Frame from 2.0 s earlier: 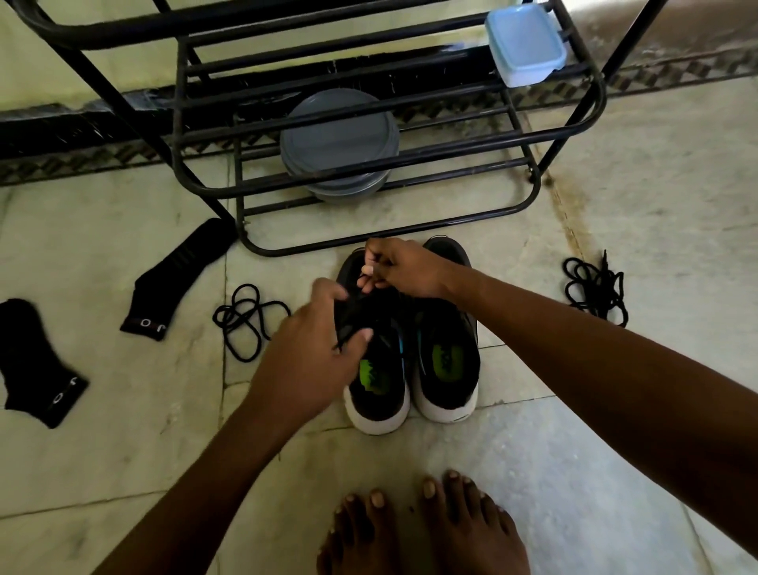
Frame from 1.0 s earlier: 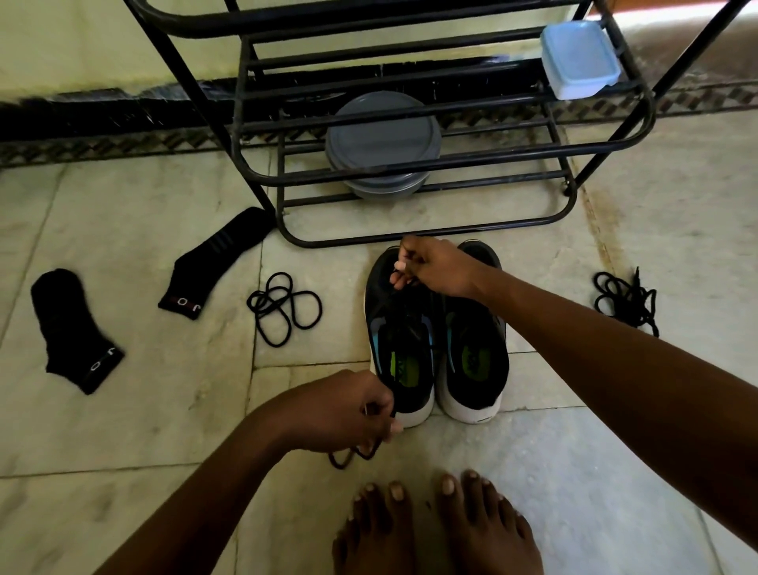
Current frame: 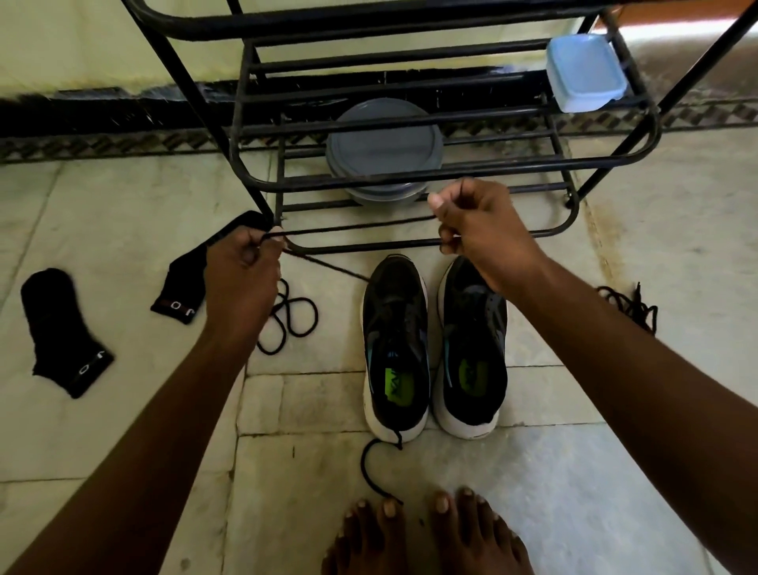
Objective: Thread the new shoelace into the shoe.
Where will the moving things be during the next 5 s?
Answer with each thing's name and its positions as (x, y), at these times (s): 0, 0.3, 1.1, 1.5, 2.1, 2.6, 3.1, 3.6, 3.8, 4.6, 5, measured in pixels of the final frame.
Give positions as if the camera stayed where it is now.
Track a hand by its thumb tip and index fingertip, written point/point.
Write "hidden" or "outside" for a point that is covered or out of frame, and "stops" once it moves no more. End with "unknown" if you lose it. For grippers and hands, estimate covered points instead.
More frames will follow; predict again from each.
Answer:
black shoelace: (338, 268) (372, 264) (370, 267) (374, 267) (374, 268) (373, 271) (373, 271) (373, 271) (369, 273) (362, 278) (360, 280)
left hand: (274, 236)/(282, 247) (367, 305)/(323, 224) (371, 290)/(375, 285) (377, 298)/(378, 296) (376, 299)/(381, 302) (376, 304)/(382, 302) (384, 308)/(384, 305) (377, 302)/(381, 302) (377, 304)/(376, 305) (372, 305)/(376, 297) (373, 306)/(376, 298)
right hand: (433, 200)/(437, 213) (391, 247)/(400, 251) (412, 273)/(412, 277) (407, 281)/(411, 284) (406, 286)/(411, 289) (395, 315)/(399, 300) (395, 312)/(394, 305) (396, 311)/(400, 303) (397, 311)/(399, 298) (391, 299)/(400, 299) (379, 299)/(388, 297)

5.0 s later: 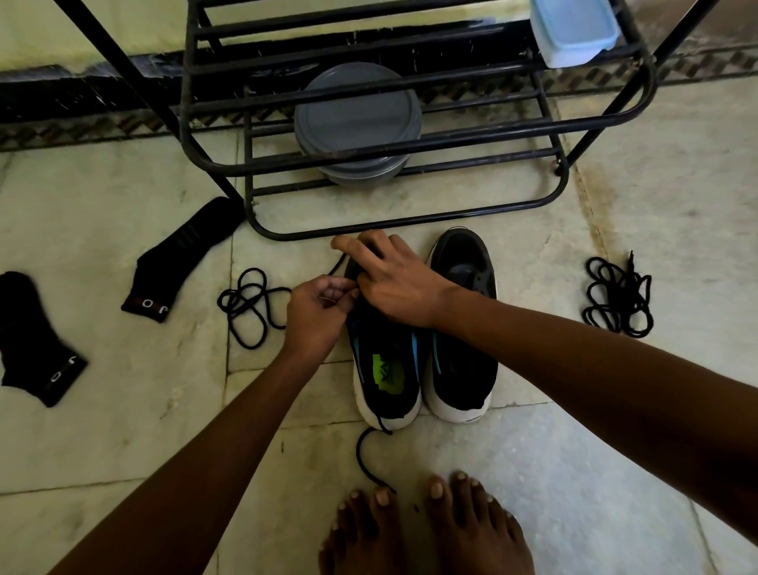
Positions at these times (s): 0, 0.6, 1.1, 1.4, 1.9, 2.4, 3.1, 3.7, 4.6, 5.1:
black shoelace: (339, 266) (342, 264) (398, 254) (409, 275) (406, 263) (385, 271) (341, 268) (319, 322) (314, 321) (312, 330)
left hand: (355, 293)/(357, 285) (357, 293)/(355, 275) (359, 294)/(359, 282) (357, 297)/(343, 259) (353, 292)/(349, 262) (354, 293)/(348, 262) (328, 266)/(318, 267) (294, 286)/(301, 296) (314, 359)/(292, 367) (278, 323)/(270, 315)
right hand: (360, 285)/(370, 283) (371, 292)/(366, 289) (435, 191)/(432, 196) (424, 269)/(408, 251) (404, 184)/(412, 193) (395, 229)/(399, 236) (382, 247)/(384, 247) (352, 264)/(345, 270) (317, 283)/(311, 293) (342, 405)/(343, 409)

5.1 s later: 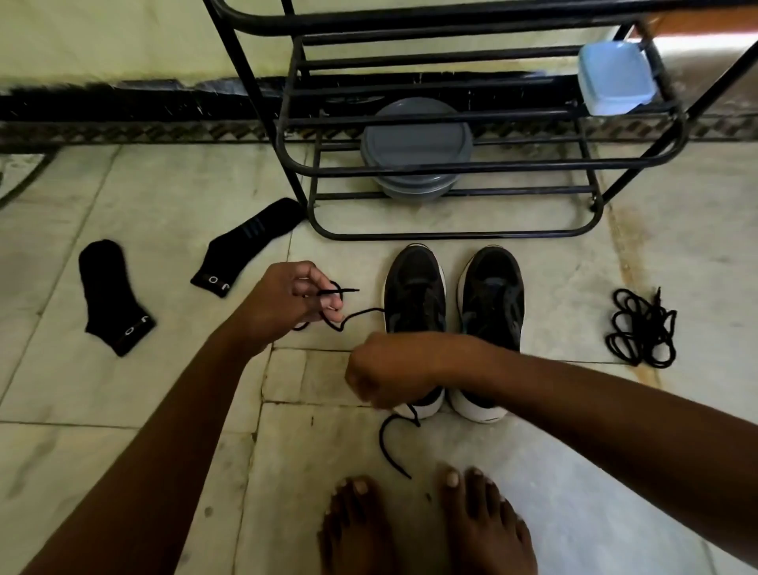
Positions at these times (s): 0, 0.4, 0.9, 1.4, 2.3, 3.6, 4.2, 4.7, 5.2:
black shoelace: (359, 313) (364, 313) (357, 313) (353, 258) (446, 88) (442, 80) (448, 68) (448, 64) (439, 61)
left hand: (331, 302)/(326, 294) (336, 308)/(338, 287) (341, 289)/(346, 285) (326, 230)/(309, 190) outside outside outside outside outside

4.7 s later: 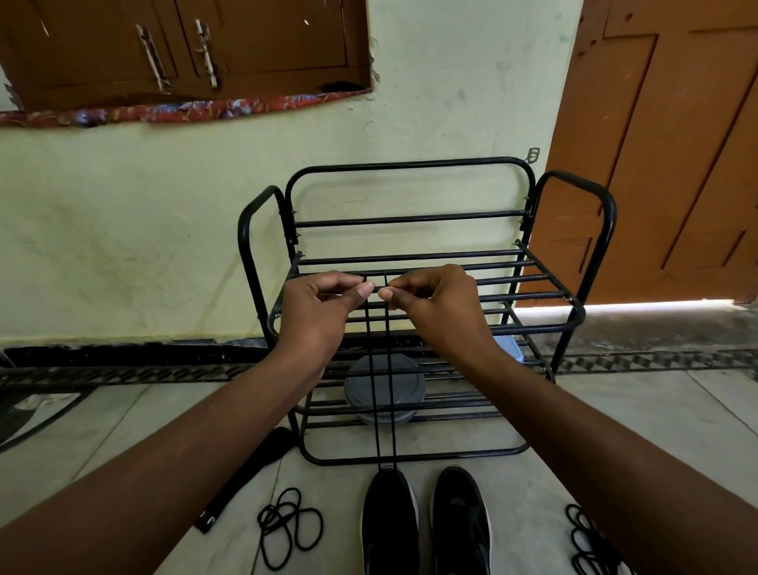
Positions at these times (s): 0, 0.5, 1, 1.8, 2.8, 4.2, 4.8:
black shoelace: (381, 382) (377, 380) (378, 379) (382, 377) (395, 510) (393, 504) (392, 501)
left hand: (369, 283)/(367, 281) (367, 282)/(365, 280) (370, 280)/(367, 279) (374, 279)/(373, 277) (365, 513)/(378, 489) (410, 520)/(399, 463) (388, 515)/(378, 448)
right hand: (384, 288)/(381, 292) (378, 288)/(378, 290) (380, 290)/(378, 290) (382, 289)/(381, 290) (407, 478)/(409, 471) (378, 444)/(378, 449) (377, 460)/(376, 452)

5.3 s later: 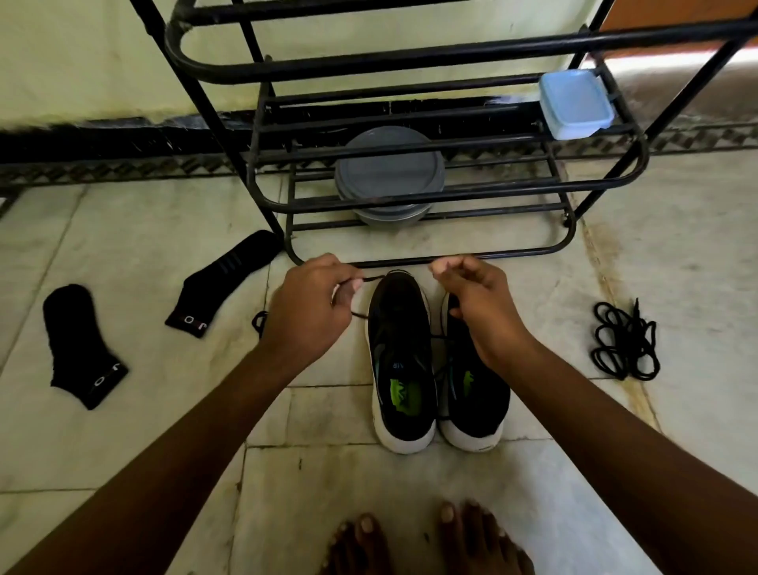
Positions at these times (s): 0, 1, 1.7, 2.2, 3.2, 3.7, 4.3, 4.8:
black shoelace: (377, 311) (389, 329) (392, 329) (391, 327) (413, 334) (433, 333) (441, 336) (439, 339)
left hand: (355, 276)/(363, 276) (380, 323)/(385, 325) (385, 325)/(390, 326) (382, 325)/(387, 320) (412, 366)/(391, 289) (413, 367)/(389, 287) (414, 368)/(388, 289) (414, 372)/(412, 300)
right hand: (439, 267)/(432, 268) (400, 330)/(396, 319) (395, 327)/(392, 316) (394, 326)/(390, 320) (419, 304)/(406, 308) (458, 311)/(453, 306) (454, 301)/(443, 298) (406, 296)/(410, 301)

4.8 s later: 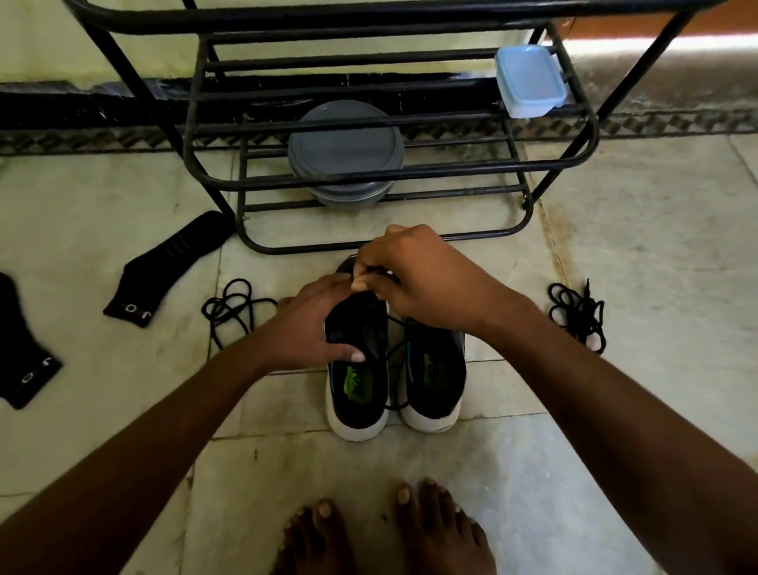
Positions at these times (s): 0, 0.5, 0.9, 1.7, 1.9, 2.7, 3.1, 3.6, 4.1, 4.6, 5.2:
black shoelace: (392, 322) (347, 344) (356, 323) (388, 289) (389, 295) (373, 304) (369, 306) (363, 311) (365, 314) (359, 306) (326, 313)
left hand: (370, 357)/(370, 283) (300, 431)/(308, 420) (347, 317)/(352, 283) (355, 256)/(335, 223) (365, 293)/(362, 286) (362, 318)/(366, 309) (362, 317)/(366, 306) (360, 319)/(364, 307) (359, 319)/(365, 309) (337, 299)/(343, 303) (267, 273)/(272, 277)
right hand: (358, 279)/(362, 284) (385, 319)/(391, 305) (374, 278)/(382, 281) (434, 311)/(428, 307) (410, 279)/(405, 276) (384, 303)/(389, 295) (377, 302)/(380, 298) (364, 305)/(383, 309) (376, 310)/(384, 323) (368, 347)/(369, 313) (366, 357)/(366, 315)

